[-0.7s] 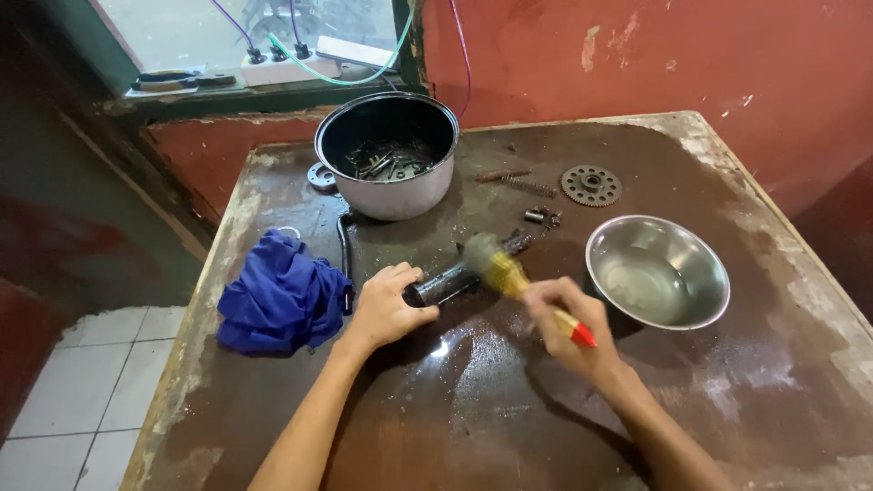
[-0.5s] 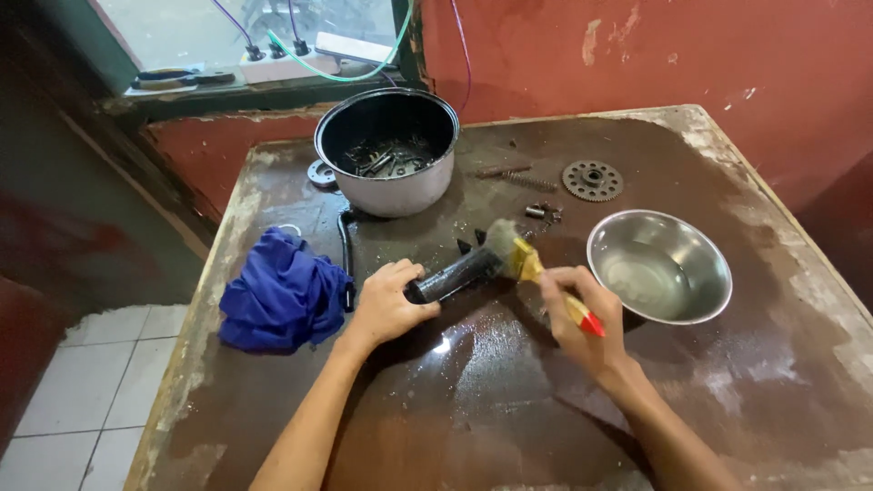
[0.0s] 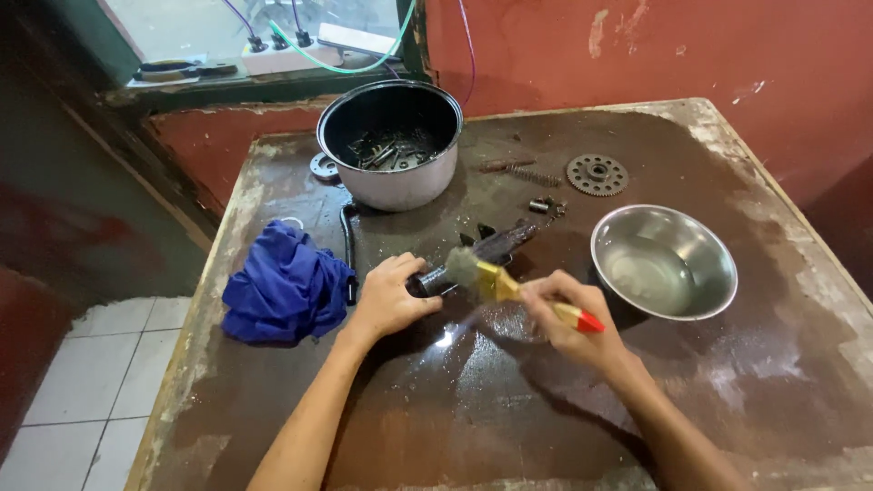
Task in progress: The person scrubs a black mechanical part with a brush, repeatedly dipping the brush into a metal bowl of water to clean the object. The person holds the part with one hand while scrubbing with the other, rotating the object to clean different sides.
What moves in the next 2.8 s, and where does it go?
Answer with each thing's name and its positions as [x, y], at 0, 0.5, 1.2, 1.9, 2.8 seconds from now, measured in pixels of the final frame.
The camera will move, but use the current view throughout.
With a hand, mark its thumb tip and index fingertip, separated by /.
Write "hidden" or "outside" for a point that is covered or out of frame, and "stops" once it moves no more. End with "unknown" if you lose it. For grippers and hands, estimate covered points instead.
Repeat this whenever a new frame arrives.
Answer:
yellow paintbrush with red tip: [513, 288] [694, 251] [576, 243] [517, 286] [536, 271]
right hand: [533, 294]/[535, 291] [703, 220]/[707, 254] [597, 225]/[601, 244] [526, 287]/[531, 297] [535, 279]/[535, 283]

